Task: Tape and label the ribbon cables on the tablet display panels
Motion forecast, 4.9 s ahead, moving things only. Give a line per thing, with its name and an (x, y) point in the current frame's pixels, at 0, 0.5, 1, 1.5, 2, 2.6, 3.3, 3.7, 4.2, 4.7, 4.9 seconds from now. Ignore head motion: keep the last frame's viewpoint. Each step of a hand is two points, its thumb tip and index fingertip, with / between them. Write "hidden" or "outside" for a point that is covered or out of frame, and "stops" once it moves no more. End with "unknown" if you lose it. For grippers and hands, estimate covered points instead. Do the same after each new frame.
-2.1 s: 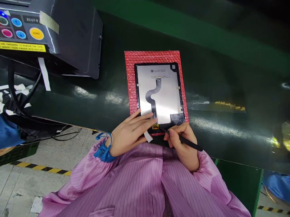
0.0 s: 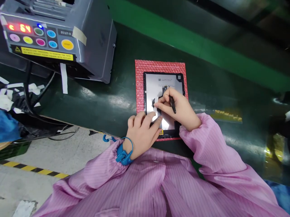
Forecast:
tablet display panel on red bubble wrap: (164, 102) (164, 102) (166, 105) (189, 59) (208, 11) hidden hidden hidden hidden hidden hidden
black tweezers: (172, 102) (170, 97) (209, 110) (232, 133) (229, 129) (237, 135) (263, 128) (267, 129) (259, 126) (250, 123) (257, 125)
white tape strip: (155, 109) (155, 109) outside outside outside outside outside outside hidden hidden hidden
small yellow tape piece: hidden hidden hidden hidden hidden hidden hidden (240, 115) (237, 116) (233, 118) (236, 117)
left hand: (157, 127)/(161, 118) (158, 127)/(161, 119) (160, 146)/(169, 125) (170, 93)/(176, 81) (177, 46)/(182, 38) (183, 117)/(194, 110) (184, 114)/(197, 109) (184, 114)/(196, 110) (162, 117)/(169, 110) (65, 78)/(89, 91) (62, 68)/(96, 89)
right hand: (154, 104)/(169, 103) (152, 102)/(167, 99) (193, 108)/(202, 106) (221, 128)/(222, 129) (216, 126)/(218, 125) (229, 125)/(221, 120) (257, 117)/(251, 124) (265, 118)/(255, 126) unknown

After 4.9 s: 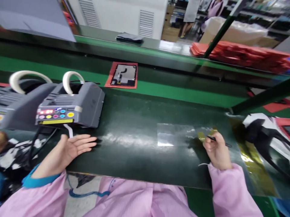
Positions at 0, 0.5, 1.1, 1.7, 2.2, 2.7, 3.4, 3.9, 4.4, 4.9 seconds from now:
black tweezers: (217, 140) (222, 142) (197, 128) (222, 126) (220, 127) (177, 121) (182, 122) (176, 125) (181, 122) (183, 120)
white tape strip: (69, 130) (68, 129) (137, 125) (173, 143) (172, 131) (143, 101) (145, 102) (138, 99) (128, 99) (144, 104)
small yellow tape piece: (201, 136) hidden hidden hidden hidden (185, 109) hidden hidden hidden hidden
left hand: (69, 128)/(90, 135) (76, 129)/(77, 139) (132, 138)/(135, 123) (162, 145)/(174, 137) (162, 135)/(169, 125) (144, 107)/(142, 102) (146, 110)/(142, 104) (141, 108)/(138, 103) (131, 104)/(131, 102) (143, 108)/(146, 108)
right hand: (216, 134)/(213, 140) (219, 134)/(213, 133) (192, 127)/(190, 124) (213, 125)/(217, 126) (215, 124)/(215, 124) (172, 119)/(170, 119) (176, 120)/(173, 120) (170, 127)/(169, 124) (179, 118)/(176, 118) (182, 122)/(181, 119)

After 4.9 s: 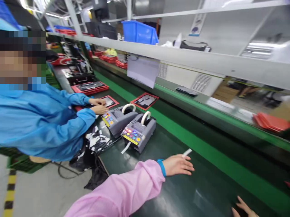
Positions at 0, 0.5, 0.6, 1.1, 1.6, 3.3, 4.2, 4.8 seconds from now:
tablet display panel on red bubble wrap: outside outside outside outside (287, 165) (199, 194) (176, 189) (177, 187)
black tweezers: (230, 200) (234, 201) (233, 196) (275, 173) (255, 157) outside outside outside
white tape strip: (187, 153) (181, 148) (180, 146) (183, 143) (183, 141) hidden (156, 178) outside
small yellow tape piece: hidden hidden hidden hidden hidden hidden (218, 204) outside
left hand: (183, 154)/(185, 155) (181, 157)/(182, 155) (181, 155)/(182, 153) (182, 149)/(184, 148) (184, 149)/(183, 144) (180, 175)/(182, 162) (155, 193)/(159, 171) outside/(172, 207)
right hand: (228, 202)/(227, 196) (226, 192)/(227, 189) (227, 191)/(226, 189) (257, 171)/(263, 169) (247, 151)/(251, 149) (224, 203)/outside (199, 207)/(209, 215) outside

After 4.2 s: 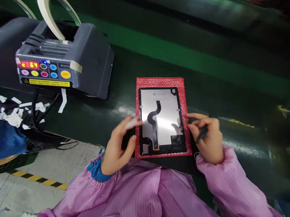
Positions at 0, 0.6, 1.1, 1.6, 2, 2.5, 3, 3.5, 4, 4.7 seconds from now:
black tweezers: (203, 132) (185, 160) (185, 163) (184, 164) (184, 164) (191, 152) (201, 135) (161, 113) (161, 110) (187, 100)
white tape strip: (131, 124) (158, 164) (157, 157) (158, 157) (158, 158) (163, 168) (192, 141) (156, 125) (155, 127) (175, 30)
small yellow tape piece: (210, 116) (157, 147) stops
left hand: (137, 137)/(132, 115) (153, 157)/(159, 140) (155, 156)/(155, 132) (154, 154)/(156, 133) (154, 155)/(155, 133) (153, 164)/(165, 147) (157, 174)/(171, 157) (142, 141)/(150, 139) (144, 137)/(150, 130) (147, 149)/(155, 148)
right hand: (189, 126)/(198, 127) (177, 156)/(183, 159) (175, 161)/(181, 162) (173, 163)/(180, 163) (173, 162)/(179, 163) unknown

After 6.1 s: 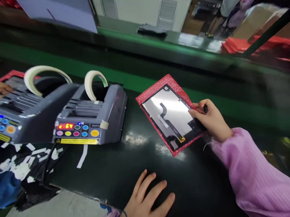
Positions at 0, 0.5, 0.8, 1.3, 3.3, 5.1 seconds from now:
tablet display panel on red bubble wrap: (171, 116) (187, 82) stops
black tweezers: (205, 109) (218, 93) (264, 141) (288, 157) (280, 170) (253, 142)
white tape strip: (83, 156) (83, 156) (83, 156) hidden (160, 159) (181, 116)
small yellow tape piece: hidden hidden hidden (255, 146) (266, 147) hidden
right hand: (189, 110)/(202, 108) (208, 92)/(216, 94) (254, 132)/(248, 131) (276, 149)/(270, 148) (265, 163)/(255, 158) (248, 141)/(245, 138)

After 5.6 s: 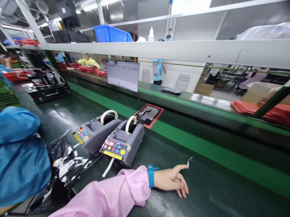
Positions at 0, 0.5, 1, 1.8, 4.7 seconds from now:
black tweezers: outside (249, 203) (228, 193) (242, 177) (232, 165)
small yellow tape piece: hidden hidden (210, 166) (222, 161) (214, 157)
left hand: (189, 191)/(192, 169) (189, 188)/(190, 168) (187, 177)/(188, 163) (187, 177)/(190, 164) unknown

